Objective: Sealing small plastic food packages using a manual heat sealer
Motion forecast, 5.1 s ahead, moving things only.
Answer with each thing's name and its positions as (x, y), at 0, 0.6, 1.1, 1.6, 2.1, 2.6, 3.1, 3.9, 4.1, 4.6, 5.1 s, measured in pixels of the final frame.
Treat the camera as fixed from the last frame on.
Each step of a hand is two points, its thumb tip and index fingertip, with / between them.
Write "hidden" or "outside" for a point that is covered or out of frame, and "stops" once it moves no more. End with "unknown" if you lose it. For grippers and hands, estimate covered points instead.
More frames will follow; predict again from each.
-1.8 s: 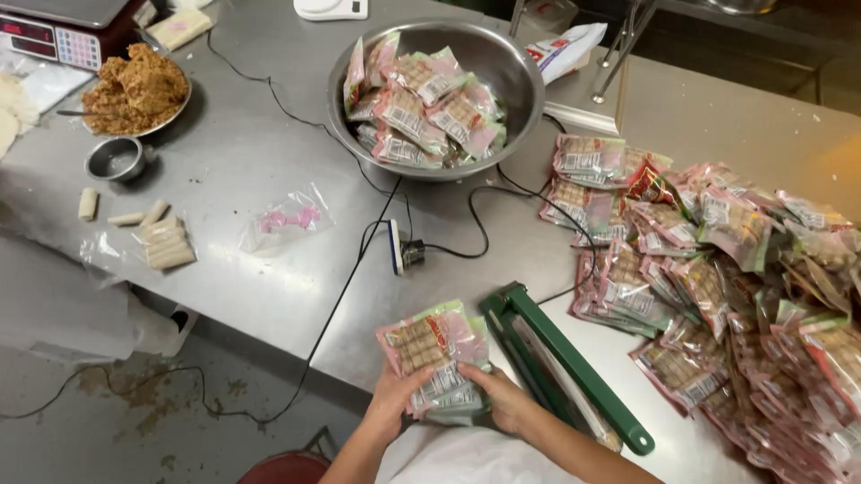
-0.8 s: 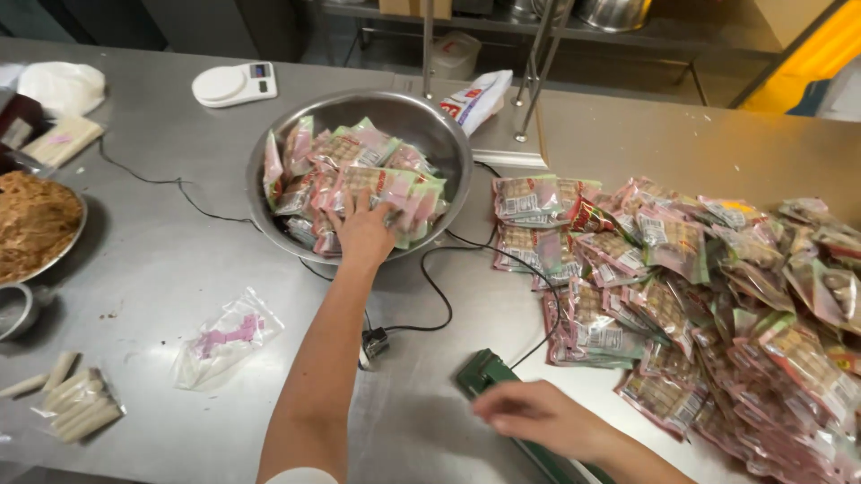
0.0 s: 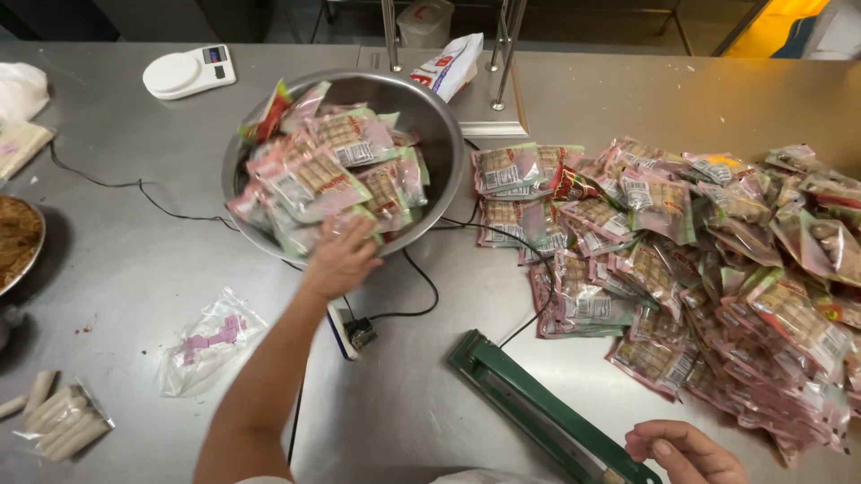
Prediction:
green heat sealer: (549, 410) (549, 410) (549, 410) (549, 410) (544, 413) (561, 377) (552, 381) (539, 371) (538, 369) (540, 370) (546, 378)
large steel bowl of packages: (343, 164) (389, 267) stops
pink-green spring roll package: hidden hidden (802, 232) (623, 476) (522, 446) (546, 408) (533, 403) (528, 404) (524, 404) (522, 404) (456, 428)
pink-green spring roll package: hidden hidden hidden hidden (787, 316) (787, 316) (787, 316) (787, 316) (787, 316) (787, 316) (769, 302)
left hand: (383, 263)/(374, 247) (362, 316)/(366, 305) (462, 457)/(468, 449) (523, 480)/(563, 480) (516, 455)/(508, 434) (536, 404)/(534, 390) (523, 387)/(520, 383) (545, 408)/(529, 391) (547, 416)/(531, 396) (546, 416)/(528, 397) (484, 448)/(437, 424)
right hand: (656, 441)/(640, 428) (739, 371)/(734, 365) (826, 262)/(824, 262) (708, 452)/(713, 464) (571, 438)/(550, 386) (595, 395)/(576, 349) (580, 408)/(571, 367) (577, 391)/(568, 361) (576, 391)/(567, 362) (575, 390)/(573, 362) (783, 307)/(779, 314)

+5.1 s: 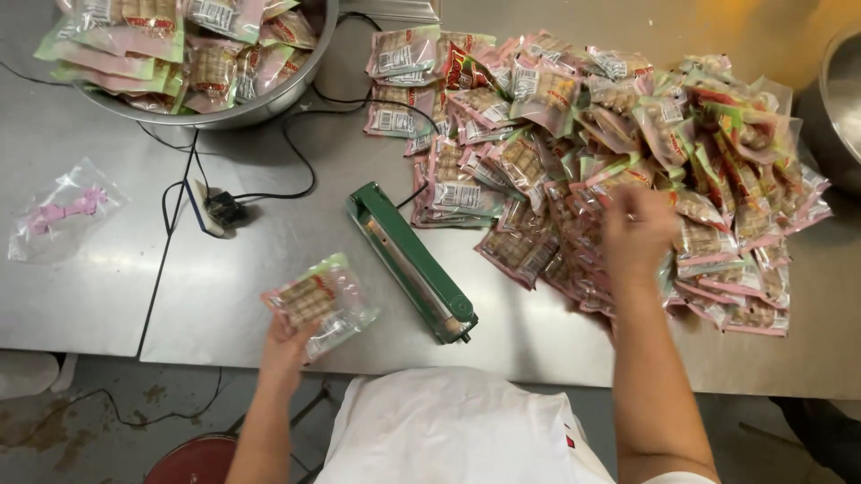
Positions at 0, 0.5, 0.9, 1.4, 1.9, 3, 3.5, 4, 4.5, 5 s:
pink-green spring roll package: (622, 195) (618, 208) (468, 238) (406, 302) (400, 285) (393, 283) (327, 303) (302, 303) (298, 311) (289, 307)
pink-green spring roll package: hidden hidden hidden hidden hidden hidden hidden (670, 180) (688, 231) (640, 216)
left hand: (328, 314)/(293, 296) (334, 311)/(322, 289) (405, 336)/(424, 300) (397, 314)/(393, 302) (403, 286)/(398, 278) (396, 288)/(393, 282) (336, 311)/(307, 282) (312, 320)/(258, 294) (365, 326)/(360, 306) (385, 328)/(382, 308)
right hand: (618, 191)/(612, 197) (673, 202)/(683, 223) (509, 230)/(515, 220) (437, 258)/(432, 244) (447, 273)/(433, 259) (444, 268)/(428, 259) (583, 207)/(581, 208) (658, 201)/(671, 189) (675, 257)/(685, 265) (656, 209)/(655, 206)

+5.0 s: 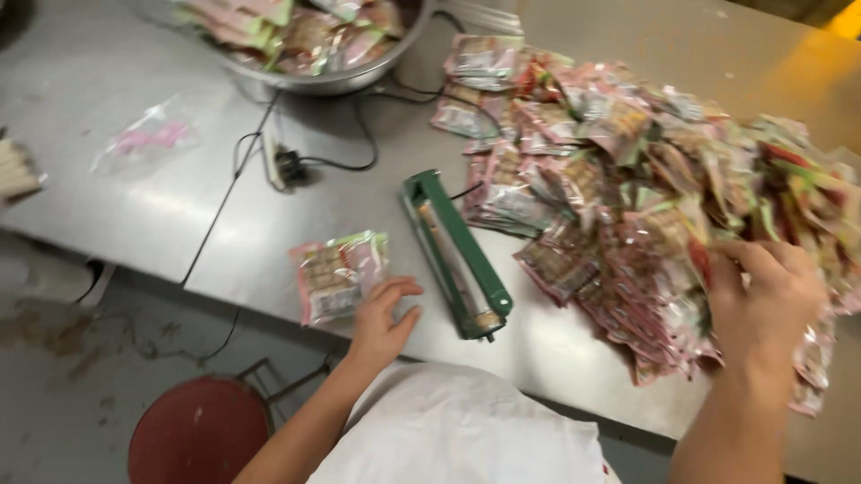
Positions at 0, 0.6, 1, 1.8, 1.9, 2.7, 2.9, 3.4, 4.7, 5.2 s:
green heat sealer: (456, 255) (456, 252) (454, 250) (448, 240) (448, 238) (460, 249) (460, 249) (460, 249) (444, 246) (440, 234)
pink-green spring roll package: (700, 255) (415, 312) (433, 274) (432, 269) (432, 267) (429, 277) (386, 275) (339, 270) (324, 259) (324, 259)
pink-green spring roll package: hidden hidden hidden hidden hidden hidden (575, 192) (576, 186) (442, 278) (436, 279)
left hand: (419, 311)/(421, 291) (406, 313)/(407, 296) (440, 269)/(436, 260) (440, 263)/(436, 258) (440, 263)/(436, 257) (431, 287)/(421, 267) (389, 292)/(372, 257) (382, 282)/(339, 238) (439, 282)/(434, 267) (440, 280)/(435, 266)
right hand: (718, 252)/(718, 249) (466, 250)/(460, 223) (480, 264)/(470, 239) (481, 262)/(467, 241) (482, 260)/(468, 241) (508, 237)/(501, 226) (572, 229)/(599, 212) (587, 222)/(596, 220) (491, 267)/(478, 252) (487, 269)/(473, 255)

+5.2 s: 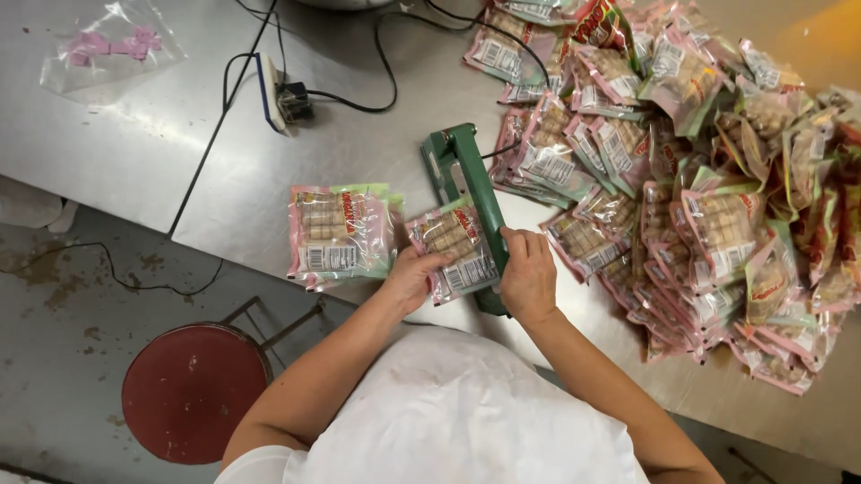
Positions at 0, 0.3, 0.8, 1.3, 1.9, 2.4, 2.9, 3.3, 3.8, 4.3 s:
green heat sealer: (475, 212) (478, 209) (492, 220) (492, 241) (492, 241) (492, 241) (481, 227) (475, 217) (489, 218) (489, 218)
pink-green spring roll package: (453, 250) (453, 250) (449, 247) (384, 261) (342, 223) stops
pink-green spring roll package: hidden hidden hidden (637, 149) (643, 171) (447, 271) (468, 251) (453, 253) (465, 250) (466, 247)
left hand: (463, 256)/(457, 238) (464, 258)/(458, 239) (462, 257)/(454, 238) (387, 284)/(367, 242) (379, 245)/(350, 204) (421, 282)/(429, 250) (467, 256)/(462, 243) (462, 256)/(456, 243) (471, 260)/(463, 238) (473, 256)/(463, 234)
right hand: (516, 248)/(502, 232) (515, 247)/(503, 231) (515, 245)/(502, 228) (612, 184)/(625, 170) (684, 140)/(688, 131) (518, 308)/(517, 308) (520, 233)/(513, 216) (514, 239)/(502, 219) (504, 199)/(501, 195) (516, 215)/(514, 218)

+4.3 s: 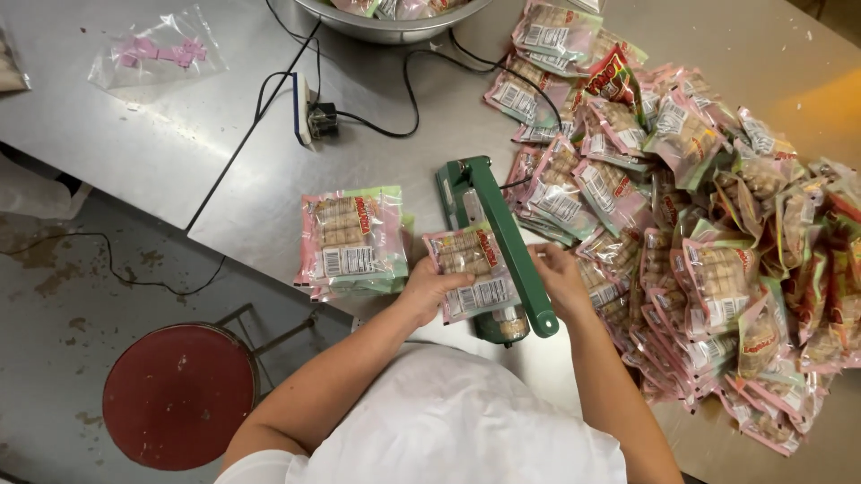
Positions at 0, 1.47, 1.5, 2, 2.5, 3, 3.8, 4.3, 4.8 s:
green heat sealer: (498, 247) (483, 236) (484, 236) (485, 236) (495, 245) stops
pink-green spring roll package: (474, 272) (462, 269) (463, 269) (461, 266) (464, 292) (366, 231) (374, 234) stops
pink-green spring roll package: (611, 195) (611, 195) (611, 195) (611, 195) (610, 187) (668, 195) (463, 300) (465, 267) (468, 270)
left hand: (481, 281)/(473, 259) (476, 278)/(468, 259) (475, 277)/(468, 259) (473, 282)/(463, 258) (465, 306)/(452, 276) (363, 249)/(305, 192) (455, 311)/(455, 295) (474, 277)/(465, 263) (478, 286)/(468, 266)
right hand: (525, 246)/(523, 248) (519, 274)/(509, 248) (519, 274)/(508, 247) (522, 272)/(512, 250) (608, 220)/(628, 213) (647, 197)/(658, 189) (549, 287)/(544, 274) (530, 268)/(524, 251) (540, 220)/(537, 218)

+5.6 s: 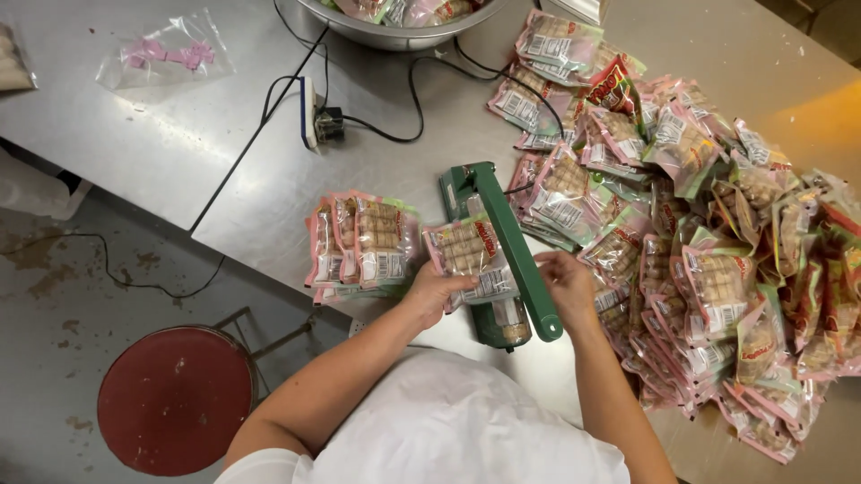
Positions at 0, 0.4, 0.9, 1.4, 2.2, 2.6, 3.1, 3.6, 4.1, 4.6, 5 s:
pink-green spring roll package: (471, 259) (466, 257) (466, 256) (465, 254) (439, 257) hidden hidden hidden hidden hidden hidden
bunch of pink-green food packages: hidden hidden hidden hidden hidden (365, 247) (359, 230) outside outside outside outside
pink-green spring roll package: (558, 44) (558, 44) (558, 44) (558, 44) (558, 44) (558, 44) (558, 44) (558, 44) (558, 44) (563, 51) (525, 74)
left hand: (483, 281)/(472, 258) (481, 281)/(472, 257) (478, 278)/(471, 258) (477, 277)/(469, 257) (455, 277)/(448, 248) (346, 236)/(312, 205) (359, 262)/(358, 234) outside (376, 4)/outside (377, 9)/outside (438, 143)/(475, 168)
right hand: (535, 272)/(537, 256) (522, 268)/(513, 241) (523, 271)/(512, 248) (523, 268)/(511, 245) (457, 287)/(474, 245) (384, 270)/(396, 221) (380, 256)/(405, 225) outside (476, 12)/(476, 6) (591, 66)/(595, 64) (570, 42)/(583, 24)

